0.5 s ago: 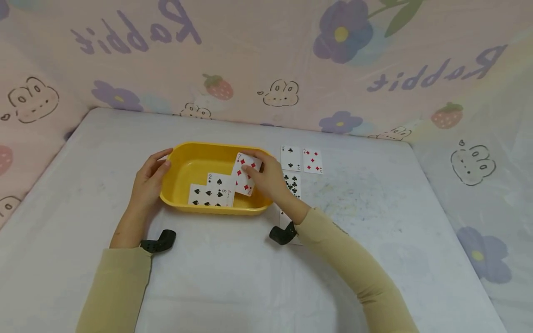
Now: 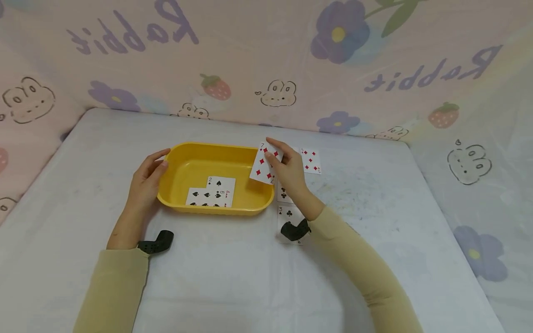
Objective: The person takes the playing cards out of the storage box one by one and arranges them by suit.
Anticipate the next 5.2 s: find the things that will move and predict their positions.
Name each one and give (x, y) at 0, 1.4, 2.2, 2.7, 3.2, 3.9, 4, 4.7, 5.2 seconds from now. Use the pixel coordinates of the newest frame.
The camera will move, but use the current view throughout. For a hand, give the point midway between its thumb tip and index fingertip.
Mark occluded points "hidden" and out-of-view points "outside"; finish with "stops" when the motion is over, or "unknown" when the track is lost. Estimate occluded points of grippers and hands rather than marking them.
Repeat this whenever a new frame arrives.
eight of diamonds card: (266, 164) (313, 190) stops
six of spades card: (202, 198) (202, 198) (202, 198) (202, 198) (202, 198) (199, 198) (200, 197) (223, 180) (240, 159)
right hand: (269, 145) (317, 179) (306, 169) (271, 157) (230, 162) (196, 193) (198, 194) (229, 177) (247, 150)

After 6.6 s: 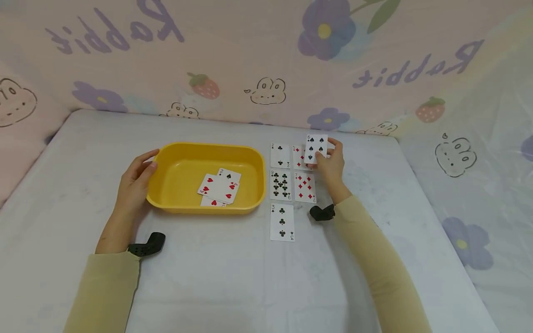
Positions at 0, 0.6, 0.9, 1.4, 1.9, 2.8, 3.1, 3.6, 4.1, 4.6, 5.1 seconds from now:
six of spades card: (316, 149) (325, 157) (324, 157) (324, 159) stops
two of spades card: (228, 179) (228, 179) (228, 179) (228, 179) (228, 179) (228, 179) (223, 176) (217, 181) (215, 184) (214, 185) (242, 155)
right hand: (326, 145) (332, 153) (332, 158) (327, 154) (295, 142) (226, 167) (229, 172) (224, 181) (216, 180) (217, 173) (251, 139)

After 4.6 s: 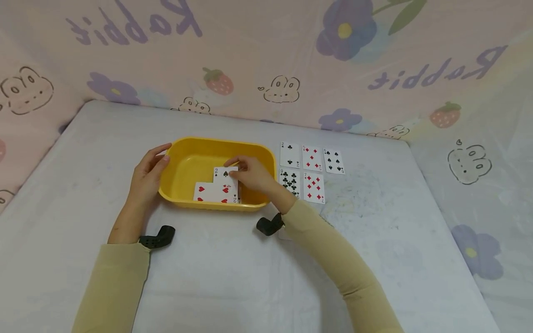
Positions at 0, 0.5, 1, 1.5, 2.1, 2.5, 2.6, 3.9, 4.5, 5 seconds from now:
two of spades card: (226, 182) (255, 153) (301, 153) (333, 174) (339, 189) stops
right hand: (228, 170) (264, 137) (312, 139) (340, 161) (344, 180) (343, 177) (340, 174) (245, 159) (229, 181) (230, 184)

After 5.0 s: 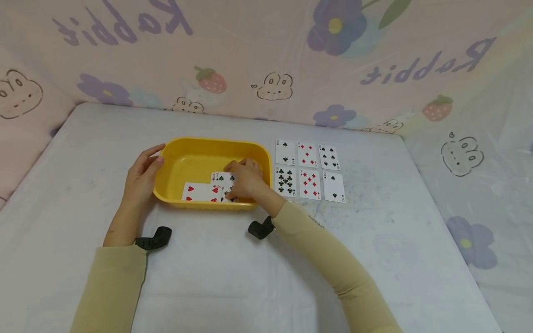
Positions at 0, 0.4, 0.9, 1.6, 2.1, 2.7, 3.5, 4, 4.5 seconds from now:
seven of spades card: (224, 186) (229, 186) (235, 168) (285, 167) (323, 189) (344, 213) (348, 222) (345, 219) (345, 219)
right hand: (225, 184) (233, 175) (241, 155) (282, 156) (318, 178) (337, 202) (341, 212) (328, 196) (290, 173)

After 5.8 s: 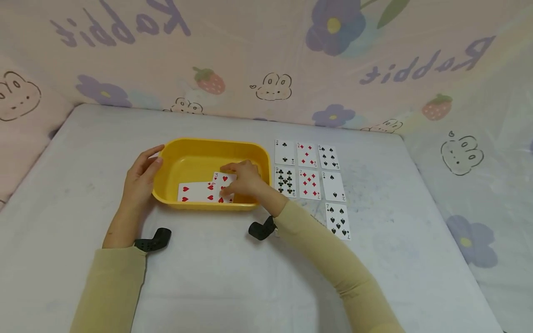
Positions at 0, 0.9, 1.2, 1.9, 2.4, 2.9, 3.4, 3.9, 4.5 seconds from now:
three of hearts card: (223, 187) (227, 189) (225, 185) (262, 153) (300, 147) (333, 149) (355, 153) (357, 158) (350, 160)
right hand: (222, 182) (225, 184) (223, 177) (263, 139) (306, 133) (344, 136) (365, 144) (368, 151) (359, 154)

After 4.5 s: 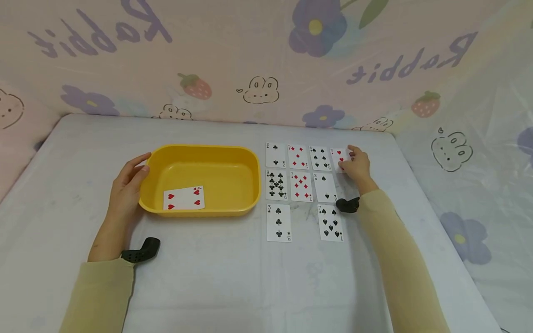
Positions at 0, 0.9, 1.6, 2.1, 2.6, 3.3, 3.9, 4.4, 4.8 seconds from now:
four of hearts card: (183, 198) (183, 198) (183, 198) (183, 198) (179, 199) (185, 196) (210, 177) (218, 163) (239, 159)
right hand: (350, 154) (301, 141) (237, 148) (200, 166) (178, 192) (192, 197) (216, 170) (224, 159) (246, 155)

